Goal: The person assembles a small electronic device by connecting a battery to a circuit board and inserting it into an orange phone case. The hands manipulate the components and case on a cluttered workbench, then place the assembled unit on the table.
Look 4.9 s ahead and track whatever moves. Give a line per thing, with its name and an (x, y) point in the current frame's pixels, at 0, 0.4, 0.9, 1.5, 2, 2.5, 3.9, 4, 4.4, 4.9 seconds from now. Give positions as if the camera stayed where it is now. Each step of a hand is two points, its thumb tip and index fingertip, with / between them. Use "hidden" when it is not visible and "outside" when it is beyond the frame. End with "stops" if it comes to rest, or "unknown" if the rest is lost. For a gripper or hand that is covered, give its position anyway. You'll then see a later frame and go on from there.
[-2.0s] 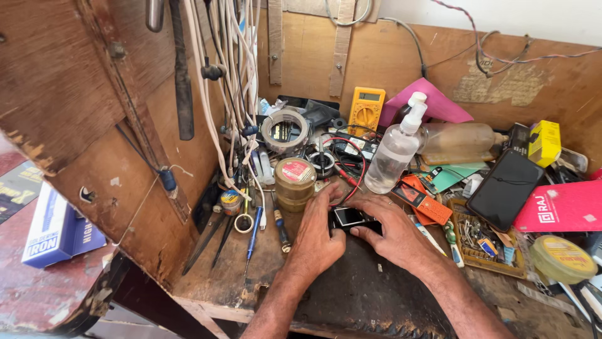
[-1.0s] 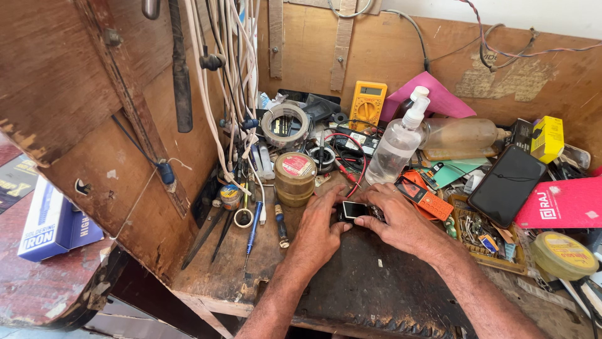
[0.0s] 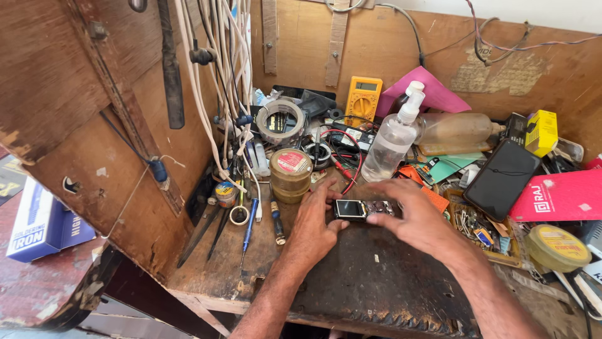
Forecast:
small phone circuit board with screen and white keypad: (363, 209) (372, 207) (372, 204) (366, 226) (360, 211) (365, 215) stops
left hand: (346, 223)/(336, 177) (359, 224)/(350, 183) (367, 225)/(349, 186) (362, 206)/(358, 194) (344, 202)/(339, 185) (351, 219)/(340, 191) (355, 224)/(350, 187) (354, 225)/(349, 189) (355, 224)/(350, 195) (354, 224)/(349, 196)
right hand: (372, 220)/(371, 188) (420, 199)/(420, 193) (392, 198)/(390, 202) (379, 206)/(375, 201) (360, 239)/(388, 206) (370, 242)/(387, 193) (371, 234)/(369, 198) (372, 232)/(369, 197) (369, 232)/(368, 191) (368, 232)/(368, 196)

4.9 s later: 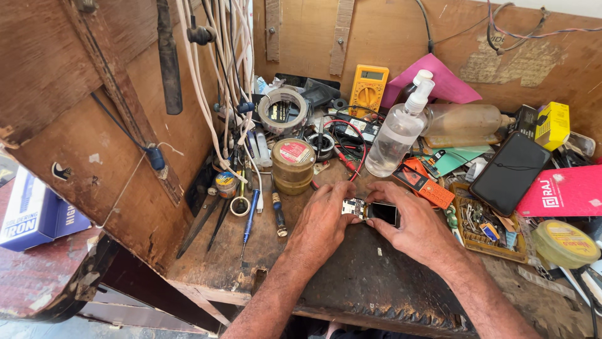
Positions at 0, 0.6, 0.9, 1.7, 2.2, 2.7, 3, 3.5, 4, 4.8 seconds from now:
right hand: (370, 225)/(371, 189) (373, 198)/(376, 196) (371, 200)/(378, 200) (370, 200)/(377, 201) (369, 201)/(376, 201) (376, 202)/(379, 198) (377, 203)/(382, 201) (380, 203)/(380, 198) (374, 202)/(376, 200) (384, 204)/(386, 202)

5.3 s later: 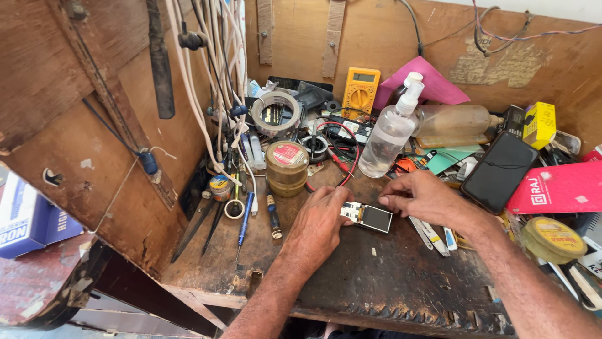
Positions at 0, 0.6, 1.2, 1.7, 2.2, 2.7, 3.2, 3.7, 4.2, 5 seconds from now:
small phone circuit board with screen and white keypad: (366, 216) (365, 216) (365, 215) (358, 211) (353, 208) (363, 208) (365, 209) (369, 210) (370, 208) (361, 207)
left hand: (348, 219)/(348, 198) (347, 220)/(348, 199) (346, 219)/(346, 200) (349, 223)/(338, 182) (342, 221)/(331, 181) (345, 221)/(338, 184) stops
right hand: (380, 203)/(381, 205) (364, 202)/(375, 210) (368, 203)/(374, 206) (357, 206)/(359, 186) (349, 225)/(350, 199) (355, 226)/(356, 197) (360, 214)/(366, 199) (369, 201)/(369, 196) (368, 193)/(364, 192) (353, 220)/(359, 197)

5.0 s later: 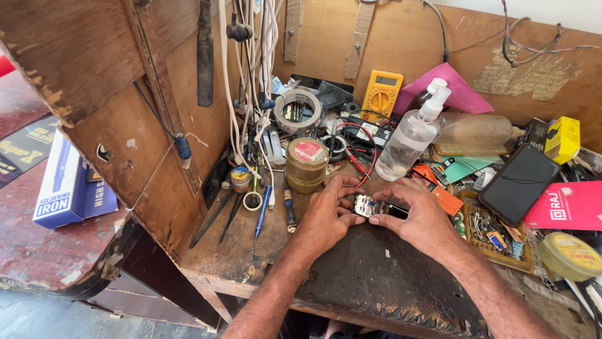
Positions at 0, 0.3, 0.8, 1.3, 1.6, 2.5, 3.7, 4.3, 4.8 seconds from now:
small phone circuit board with screen and white keypad: (381, 209) (381, 209) (383, 216) (396, 211) (400, 213) (382, 212) (379, 202) (377, 203) (369, 200)
left hand: (359, 219)/(357, 185) (359, 219)/(357, 184) (360, 218)/(364, 188) (359, 215)/(361, 179) (360, 215)/(364, 201) (359, 198)/(358, 203) (353, 210)/(357, 182) (352, 212)/(355, 182) (350, 198)/(349, 183)
right hand: (372, 221)/(379, 199) (374, 221)/(385, 200) (377, 213)/(383, 205) (397, 197)/(395, 193) (399, 197)/(395, 196) (371, 225)/(376, 195) (374, 216)/(374, 191) (370, 217)/(371, 191) (359, 215)/(363, 193)

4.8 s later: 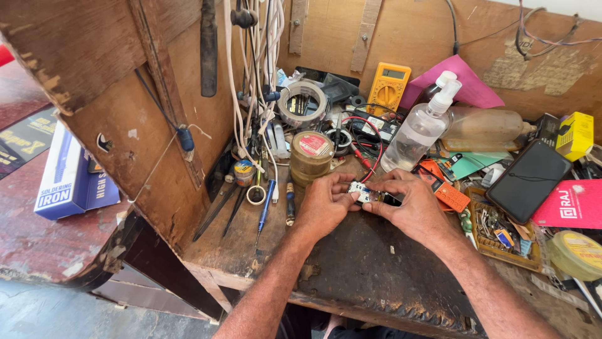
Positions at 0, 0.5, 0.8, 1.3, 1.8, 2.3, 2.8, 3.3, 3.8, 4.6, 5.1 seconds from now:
small phone circuit board with screen and white keypad: (374, 196) (373, 197) (371, 201) (377, 205) (376, 205) (375, 203) (374, 204) (372, 204) (375, 202) (383, 206) (388, 198)
left hand: (355, 193)/(354, 178) (358, 193)/(351, 178) (356, 194)/(354, 181) (358, 195)/(358, 178) (357, 195)/(355, 180) (354, 193)/(357, 180) (353, 195)/(357, 181) (353, 192)/(356, 181) (359, 206)/(351, 180) (382, 233)/(359, 207) (385, 219)/(372, 214)
right hand: (364, 210)/(368, 189) (362, 216)/(366, 190) (362, 219)/(367, 189) (365, 200)/(370, 196) (363, 200)/(374, 194) (358, 198)/(372, 194) (360, 199)/(375, 194) (357, 198)/(368, 194) (413, 181)/(416, 176) (421, 218)/(420, 211) (412, 214)/(413, 206)

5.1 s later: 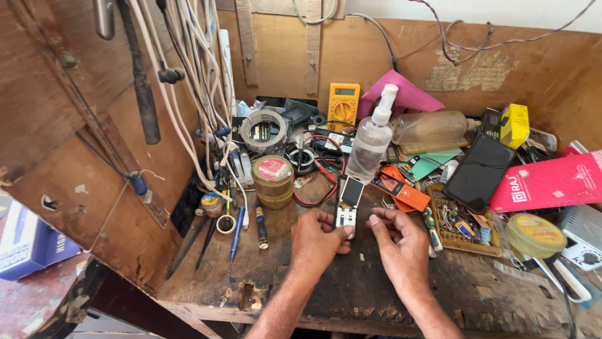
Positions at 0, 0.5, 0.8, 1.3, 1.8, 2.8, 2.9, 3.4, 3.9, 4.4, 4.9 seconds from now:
small phone circuit board with screen and white keypad: (349, 207) (351, 208) (350, 210) (351, 210) (344, 218) (338, 211) stops
left hand: (349, 227)/(337, 225) (351, 221)/(349, 220) (348, 214)/(344, 212) (346, 214)/(338, 215) (337, 214)/(330, 210) (334, 226)/(327, 192) (338, 227)/(326, 196) (336, 227)/(325, 196) stops
right hand: (372, 219)/(373, 211) (356, 215)/(354, 215) (356, 216)/(354, 217) (351, 219)/(354, 220) (370, 212)/(371, 209) (355, 213)/(359, 203) (354, 213)/(358, 203) (350, 210)/(360, 199) (340, 216)/(360, 205) stops

